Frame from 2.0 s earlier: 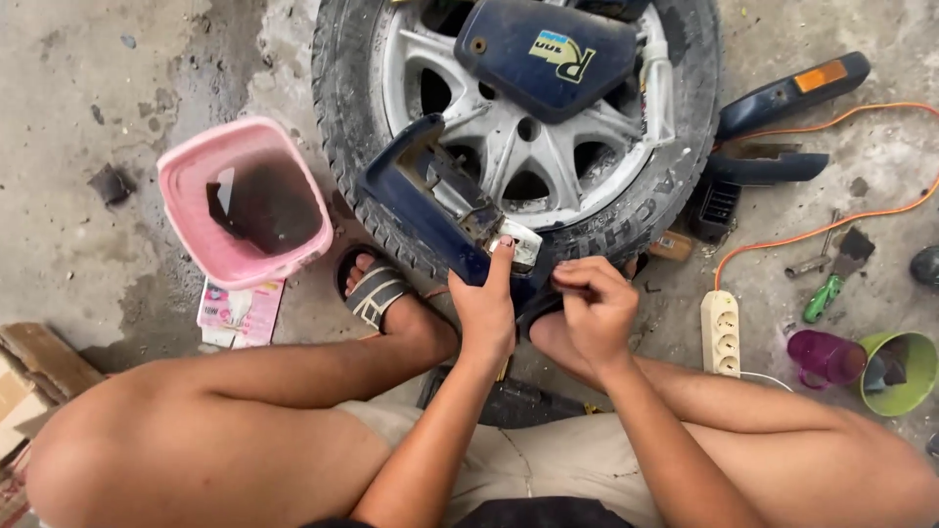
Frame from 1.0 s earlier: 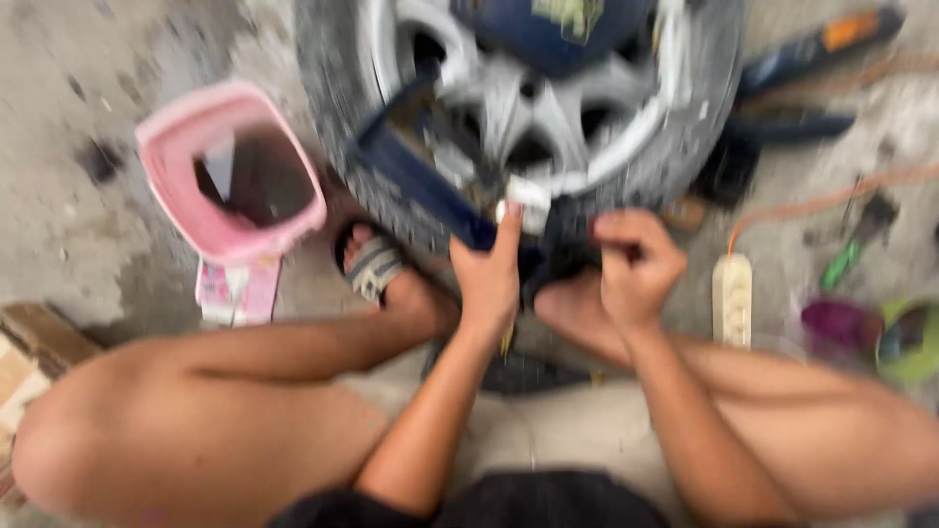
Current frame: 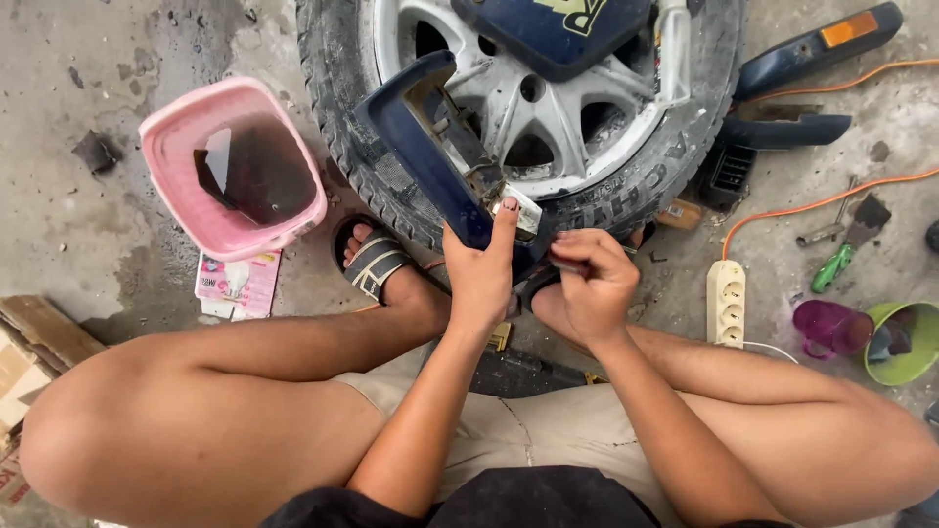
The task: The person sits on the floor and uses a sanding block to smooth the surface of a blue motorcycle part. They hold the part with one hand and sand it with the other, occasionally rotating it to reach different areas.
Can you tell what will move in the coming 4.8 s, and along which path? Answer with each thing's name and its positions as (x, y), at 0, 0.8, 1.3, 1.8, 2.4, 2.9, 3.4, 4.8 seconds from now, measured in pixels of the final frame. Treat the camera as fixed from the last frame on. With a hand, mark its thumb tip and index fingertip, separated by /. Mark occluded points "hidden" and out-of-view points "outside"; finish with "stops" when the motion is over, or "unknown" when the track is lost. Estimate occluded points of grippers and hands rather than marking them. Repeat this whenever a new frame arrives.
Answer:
dark blue motorcycle tail cover: (450, 164) (457, 155) (456, 152) (459, 184) (512, 163) (471, 173) (466, 171) (468, 156)
reddish-brown sanding block: (569, 261) (569, 271) (573, 264) (600, 246) (645, 273) (578, 273) (586, 251) (580, 248)
left hand: (504, 210)/(476, 202) (511, 196)/(490, 197) (511, 214)/(483, 207) (502, 203)/(482, 205) (510, 214)/(496, 219) (507, 206)/(485, 223) stops
right hand: (555, 251)/(551, 256) (553, 249)/(549, 256) (554, 255)/(545, 276) (587, 240)/(582, 232) (615, 269)/(643, 275) (566, 264)/(552, 260) (576, 246)/(560, 252) (561, 240)/(551, 258)

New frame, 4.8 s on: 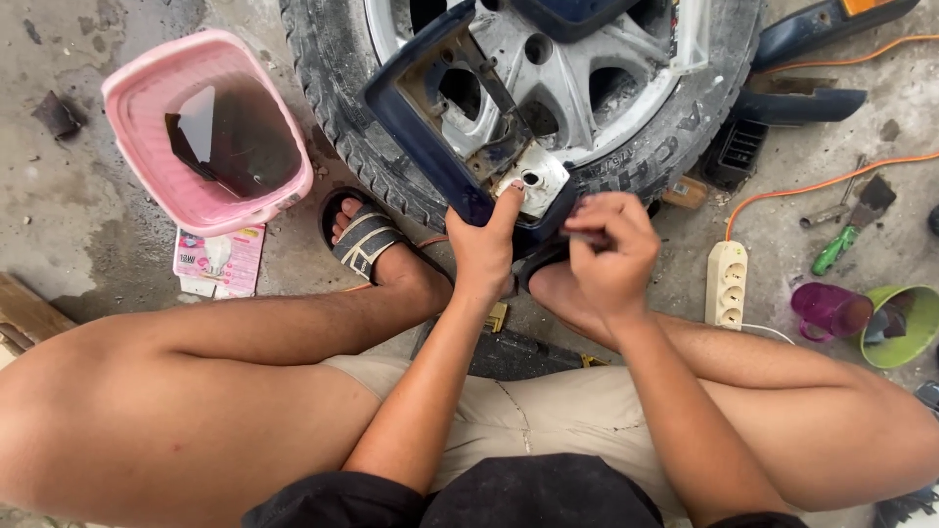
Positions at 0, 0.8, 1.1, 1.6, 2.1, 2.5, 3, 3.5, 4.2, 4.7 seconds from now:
dark blue motorcycle tail cover: (469, 129) (470, 128) (465, 125) (507, 153) (495, 151) (469, 139) (474, 136) (468, 130) stops
reddish-brown sanding block: (588, 232) (576, 247) (558, 262) (649, 233) (636, 235) (583, 243) (585, 237) (585, 229) stops
left hand: (514, 184)/(491, 208) (515, 186)/(494, 209) (512, 184)/(492, 205) (499, 177)/(489, 194) (499, 178)/(484, 188) (513, 182)/(473, 162) (504, 192)/(483, 181) (498, 187)/(476, 196) stops
right hand: (567, 223)/(557, 242) (567, 221)/(563, 236) (551, 233)/(550, 242) (622, 224)/(643, 226) (599, 228)/(615, 235) (562, 234)/(563, 239) (564, 238)/(557, 249) (562, 223)/(554, 230) (558, 227)/(545, 234) (558, 221)/(553, 226)

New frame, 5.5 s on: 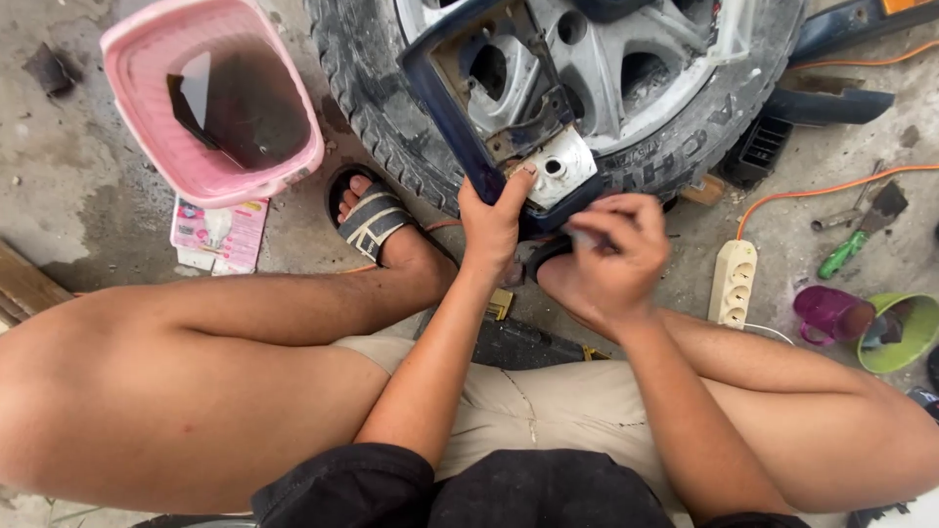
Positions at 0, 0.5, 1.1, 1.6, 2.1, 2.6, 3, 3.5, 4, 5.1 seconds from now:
dark blue motorcycle tail cover: (502, 109) (499, 108) (532, 121) (509, 127) (483, 140) (478, 137) (484, 140) (485, 139) (480, 138) (498, 138)
reddish-brown sanding block: (591, 235) (574, 245) (669, 220) (628, 233) (614, 222) (609, 222) (621, 222) (619, 221) (609, 231) (651, 212)
left hand: (529, 168)/(509, 188) (529, 167)/(508, 184) (532, 160)/(518, 174) (526, 152)/(514, 171) (518, 156)/(503, 170) (524, 159)/(500, 163) (527, 164)/(504, 162) (528, 165)/(500, 162) (530, 167)/(503, 164) (504, 146)/(501, 166)
right hand: (575, 216)/(578, 223) (569, 219)/(569, 226) (645, 215)/(658, 210) (615, 239)/(622, 236) (603, 232)/(598, 226) (598, 225)/(588, 219) (602, 229)/(586, 227) (607, 224)/(593, 223) (606, 226)/(588, 226) (624, 215)/(635, 206)

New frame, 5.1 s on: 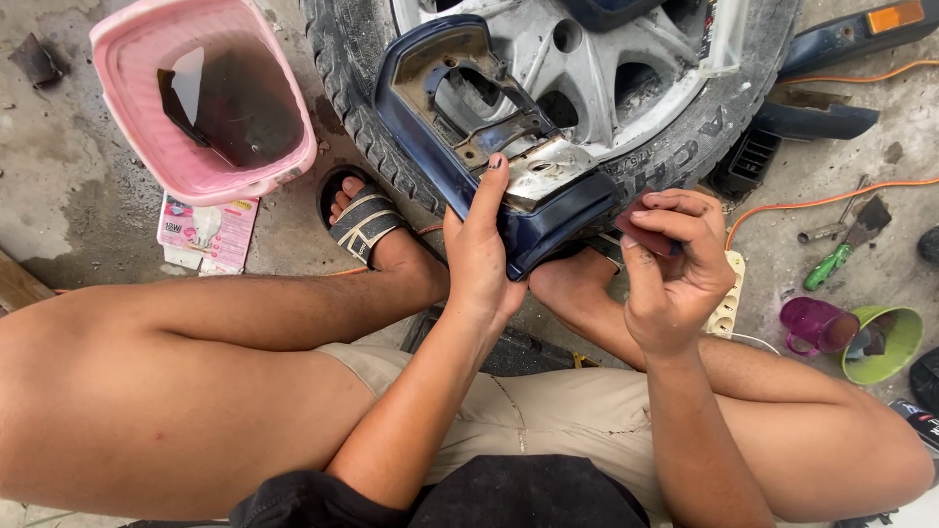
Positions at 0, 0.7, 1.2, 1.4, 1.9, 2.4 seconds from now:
dark blue motorcycle tail cover: (493, 144) (477, 149) (471, 149) (470, 146) (472, 147) (478, 149)
reddish-brown sanding block: (647, 226) (605, 230) (612, 224) (592, 228) (609, 226) (619, 224)
left hand: (499, 153)/(496, 173) (496, 159)/(489, 184) (506, 158)/(487, 172) (507, 159)/(490, 171) (501, 160)/(488, 187) (499, 179)/(498, 178)
right hand: (620, 228)/(632, 219) (587, 245)/(575, 235) (587, 245)/(574, 231) (581, 247)/(565, 230) (590, 245)/(577, 228) (598, 243)/(590, 225)

